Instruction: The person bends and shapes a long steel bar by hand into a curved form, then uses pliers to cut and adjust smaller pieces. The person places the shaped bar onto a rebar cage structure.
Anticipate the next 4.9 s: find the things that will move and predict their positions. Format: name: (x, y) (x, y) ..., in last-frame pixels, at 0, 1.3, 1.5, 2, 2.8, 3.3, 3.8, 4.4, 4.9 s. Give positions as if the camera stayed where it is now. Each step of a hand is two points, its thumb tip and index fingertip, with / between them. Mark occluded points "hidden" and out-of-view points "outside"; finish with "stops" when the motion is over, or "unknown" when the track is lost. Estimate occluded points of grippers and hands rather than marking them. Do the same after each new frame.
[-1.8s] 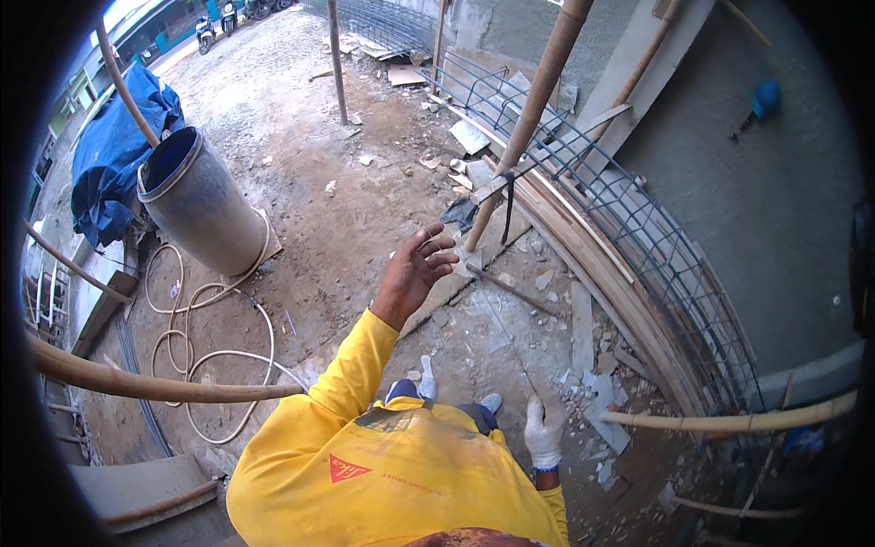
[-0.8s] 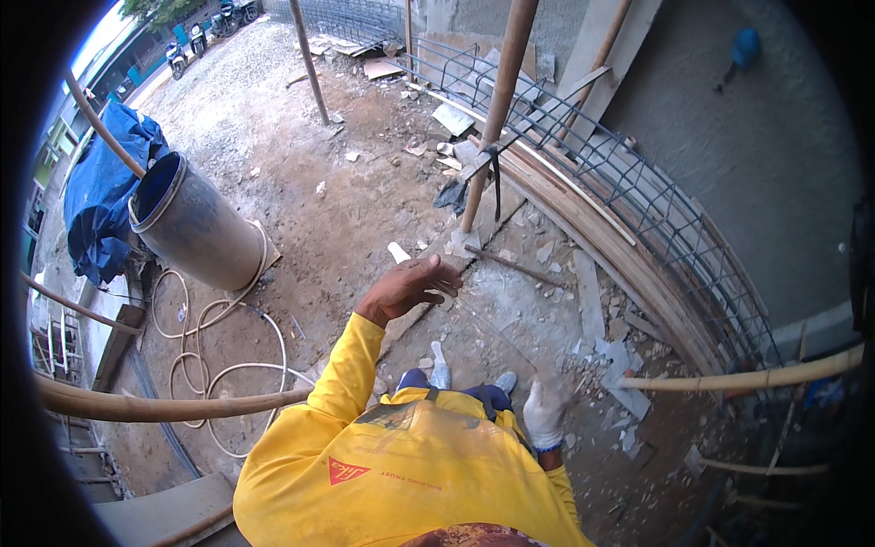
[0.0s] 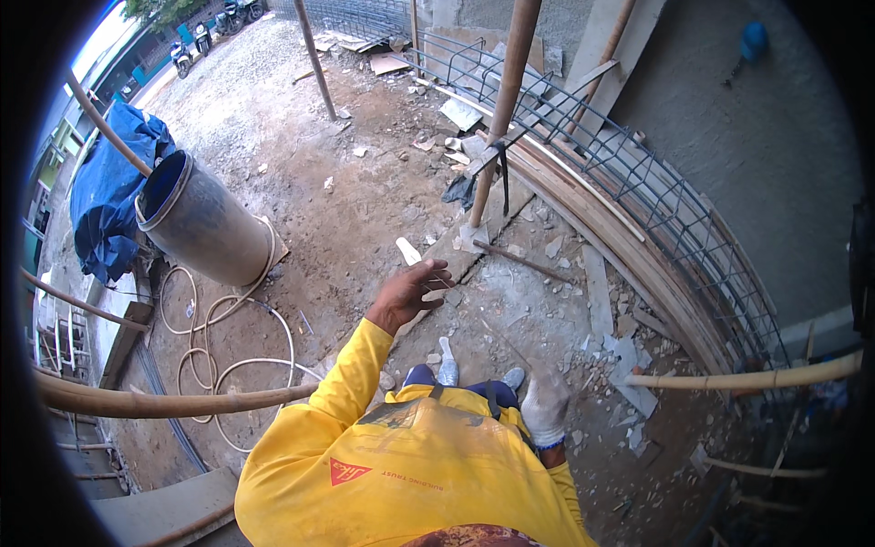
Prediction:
long thin steel wire: (498, 336) (445, 277) (424, 287) (425, 261) (393, 274) (428, 252) (432, 223) (431, 242) (445, 225)
left hand: (430, 260)/(444, 267) (344, 181)/(369, 191) (319, 161)/(347, 163) (283, 155)/(303, 141) (278, 127)/(284, 117) (271, 112)/(272, 105) (260, 100)/(261, 93) (246, 101)/(236, 99) (238, 99)/(233, 94)
right hand: (536, 379)/(533, 364) (542, 367)/(532, 364) (515, 366)/(507, 358) (545, 353)/(541, 336) (511, 398)/(504, 391) (573, 387)/(554, 387) (586, 363)/(576, 352) (574, 427)/(554, 435) (630, 377)/(625, 374)

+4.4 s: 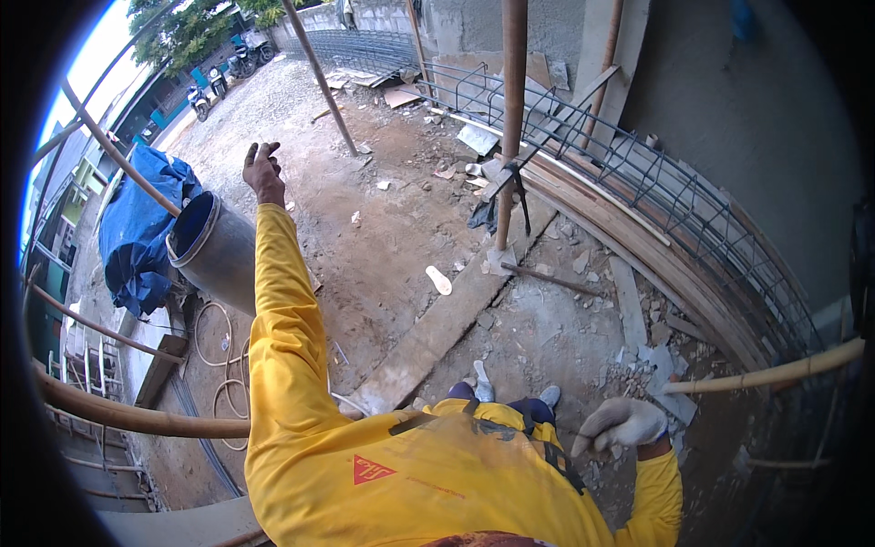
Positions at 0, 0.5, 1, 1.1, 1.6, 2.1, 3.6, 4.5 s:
long thin steel wire: (444, 263) (455, 245) (432, 217) (428, 234) (404, 219) (393, 258) (580, 324) (446, 270)
left hand: (266, 144)/(257, 142) (258, 142)/(252, 138) (255, 152)/(244, 151) (259, 155)/(245, 152) (255, 170)/(242, 163) (207, 183)/(213, 173) (425, 362)/(434, 365) (387, 190)/(398, 196)
right hand: (593, 432)/(574, 442) (650, 379)/(643, 375) (631, 362)/(617, 361) (623, 350)/(616, 348) (627, 333)/(617, 331) (632, 345)/(622, 352) (626, 404)/(613, 409) (573, 396)/(570, 378)

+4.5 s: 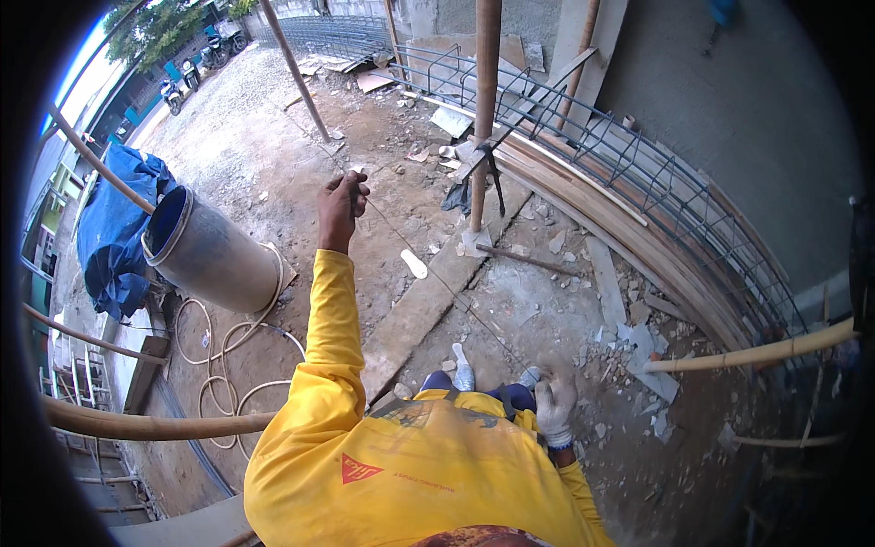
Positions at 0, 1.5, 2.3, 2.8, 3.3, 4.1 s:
long thin steel wire: (417, 253) (411, 266) (408, 296) (332, 258) (451, 248) (444, 239)
left hand: (356, 174)/(366, 179) (272, 152)/(280, 146) (264, 180)/(264, 173) (269, 199)/(275, 188) (429, 228)/(445, 224) (406, 212)/(415, 202)
right hand: (552, 378)/(548, 360) (542, 342)/(547, 312) (610, 337)/(576, 309) (575, 361)/(601, 324) (490, 278)/(492, 256) (514, 311)/(512, 301)

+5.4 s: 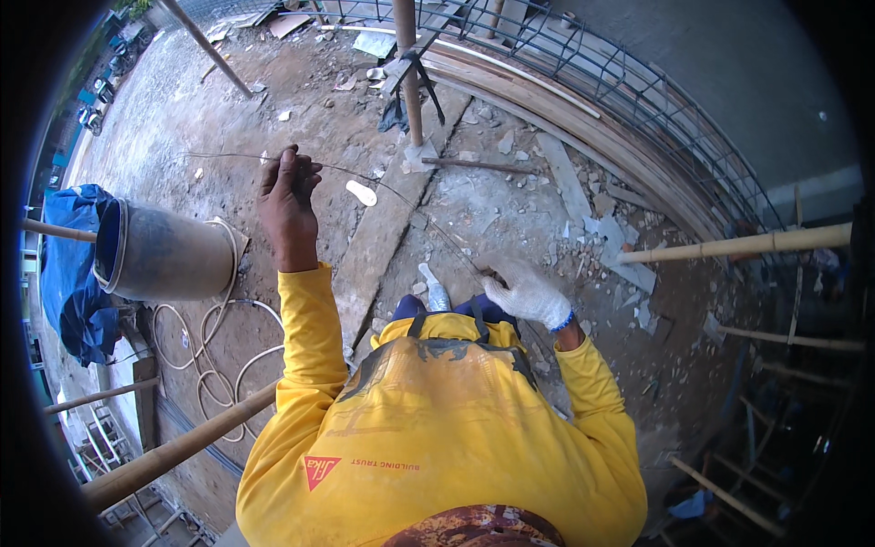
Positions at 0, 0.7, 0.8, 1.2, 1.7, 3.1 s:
long thin steel wire: (376, 182) (320, 193) (319, 181) (317, 219) (311, 231) (328, 146)
left hand: (285, 156)/(293, 149) (257, 165)/(262, 159) (263, 161)/(268, 154) (252, 143)/(258, 135) (271, 150)/(281, 145) (326, 143)/(336, 138)
right hand: (485, 284)/(478, 264) (511, 303)/(511, 299) (508, 297)/(508, 293) (499, 302)/(500, 298) (473, 300)/(466, 295) (436, 215)/(432, 205)

